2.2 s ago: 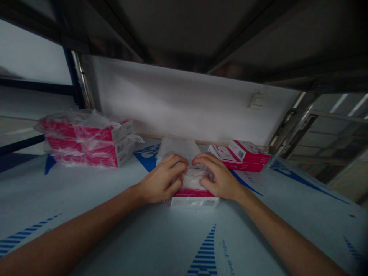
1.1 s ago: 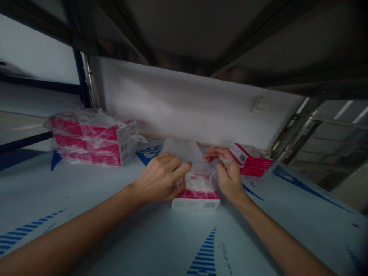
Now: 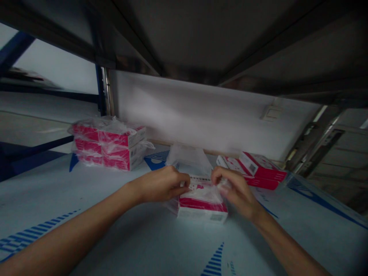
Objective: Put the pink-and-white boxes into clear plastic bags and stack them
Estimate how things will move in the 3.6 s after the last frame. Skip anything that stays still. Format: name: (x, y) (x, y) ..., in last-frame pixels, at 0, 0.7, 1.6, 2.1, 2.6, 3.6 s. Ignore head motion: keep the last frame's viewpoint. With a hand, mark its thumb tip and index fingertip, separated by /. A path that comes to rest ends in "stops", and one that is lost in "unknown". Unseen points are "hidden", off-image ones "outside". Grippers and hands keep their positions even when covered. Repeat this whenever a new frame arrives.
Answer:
pink-and-white box: (202, 201) (196, 194) (208, 205) (224, 161) (241, 159) (233, 158)
clear plastic bag: (200, 195) (195, 210) (220, 226) (205, 199) (214, 202) (214, 202)
left hand: (190, 190)/(184, 194) (183, 218)/(196, 179) (197, 229)/(209, 182) (184, 174)/(190, 161) (202, 204)/(214, 187) (202, 206)/(212, 190)
right hand: (217, 187)/(214, 189) (214, 203)/(225, 213) (217, 198)/(207, 178) (241, 158)/(237, 148) (252, 154)/(258, 151) (230, 165)/(229, 156)

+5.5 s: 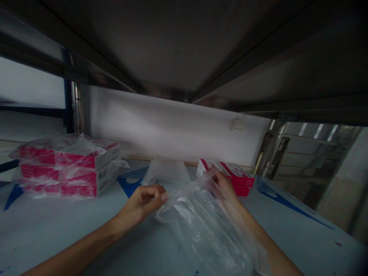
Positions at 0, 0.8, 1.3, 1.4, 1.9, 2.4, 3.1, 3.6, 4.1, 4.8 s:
clear plastic bag: (207, 226) (179, 191) (173, 193) (169, 195) (154, 192) (152, 237) (164, 208) (167, 158) (171, 172) (165, 172)
left hand: (168, 194)/(155, 209) (162, 189)/(149, 159) (157, 193)/(166, 176) (154, 190)/(163, 179) (131, 164)/(129, 154) (153, 179)/(156, 180) (156, 179)/(155, 173) (154, 146)/(157, 139) unknown

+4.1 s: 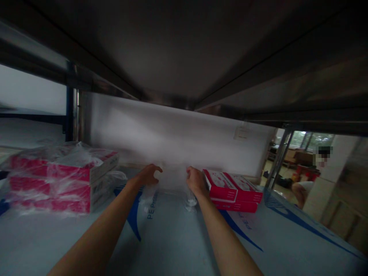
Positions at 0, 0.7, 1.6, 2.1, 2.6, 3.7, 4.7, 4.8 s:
clear plastic bag: (171, 184) (164, 182) (164, 190) (164, 185) (168, 193) stops
right hand: (190, 176)/(186, 172) (168, 175)/(172, 167) (170, 178)/(176, 172) (155, 170)/(153, 172) (173, 169)/(175, 168) (166, 217)/(166, 221) (124, 178)/(122, 180) (120, 176)/(119, 178)

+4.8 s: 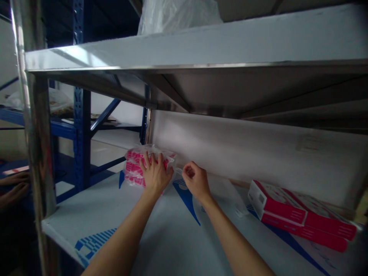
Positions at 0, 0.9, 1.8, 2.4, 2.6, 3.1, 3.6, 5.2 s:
clear plastic bag: (224, 195) (224, 195) (224, 195) (224, 195) (224, 195) (224, 195) (210, 186) (224, 179)
pink-and-white box: (160, 160) (202, 174) (233, 231) (235, 231) (234, 233) (231, 230) stops
clear plastic bag: (160, 156) (204, 174) (231, 223) (233, 223) (233, 225) (229, 223) stops
left hand: (169, 167)/(161, 155) (205, 184)/(203, 172) (229, 252)/(240, 224) (218, 229)/(233, 223) (219, 232)/(236, 226) (222, 218)/(221, 220) (198, 189)/(197, 188) (208, 179)/(209, 181)
right hand: (184, 171)/(184, 172) (215, 188)/(216, 164) (242, 219)/(236, 202) (250, 219)/(244, 213) (246, 224)/(241, 218) (242, 229)/(239, 224) (243, 200)/(239, 200) (234, 196)/(236, 194)

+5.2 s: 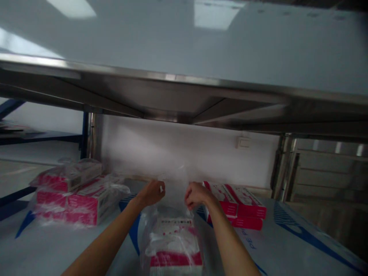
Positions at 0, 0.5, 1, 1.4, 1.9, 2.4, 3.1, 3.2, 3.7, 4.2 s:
clear plastic bag: (175, 188) (173, 191) (168, 193) (168, 196) (167, 196) (167, 200) stops
pink-and-white box: (175, 247) (175, 247) (175, 247) (175, 247) (175, 247) (175, 247) (173, 256) (172, 257) (173, 261) (172, 252)
clear plastic bag: (171, 242) (171, 242) (171, 242) (171, 242) (171, 242) (171, 242) (169, 241) (169, 240) (172, 251) (170, 264)
left hand: (162, 190)/(164, 192) (158, 186)/(160, 186) (167, 193)/(167, 185) (169, 197)/(166, 188) (168, 198)/(165, 188) (161, 180)/(165, 175) (160, 238)/(157, 236) (160, 233)/(157, 230) (152, 256)/(148, 273) outside/(147, 251)
right hand: (184, 205)/(186, 202) (187, 212)/(184, 202) (168, 183)/(170, 176) (168, 194)/(172, 186) (169, 192)/(172, 186) (179, 190)/(176, 188) (181, 256)/(179, 238) (179, 261)/(179, 242) (188, 240)/(196, 247) (186, 252)/(187, 256)

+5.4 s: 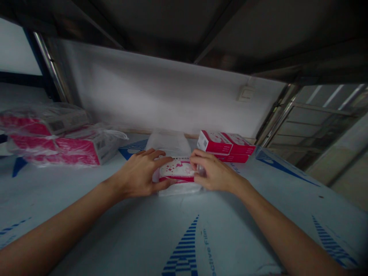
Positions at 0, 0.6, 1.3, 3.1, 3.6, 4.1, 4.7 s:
pink-and-white box: (177, 172) (182, 175) (185, 163) (243, 134) (241, 135) (242, 133) (248, 133)
clear plastic bag: (175, 186) (181, 192) (188, 187) (173, 171) (173, 171) (173, 171) (178, 178)
left hand: (172, 181)/(174, 161) (166, 196)/(187, 162) (174, 178)/(174, 140) (248, 156)/(237, 156) (244, 157)/(236, 156) (239, 154)/(237, 150) (172, 154)/(174, 144)
right hand: (198, 174)/(198, 173) (188, 160)/(184, 158) (197, 154)/(194, 143) (257, 133)/(246, 136) (257, 133)/(247, 138) (260, 134)/(263, 133) (191, 165)/(193, 158)

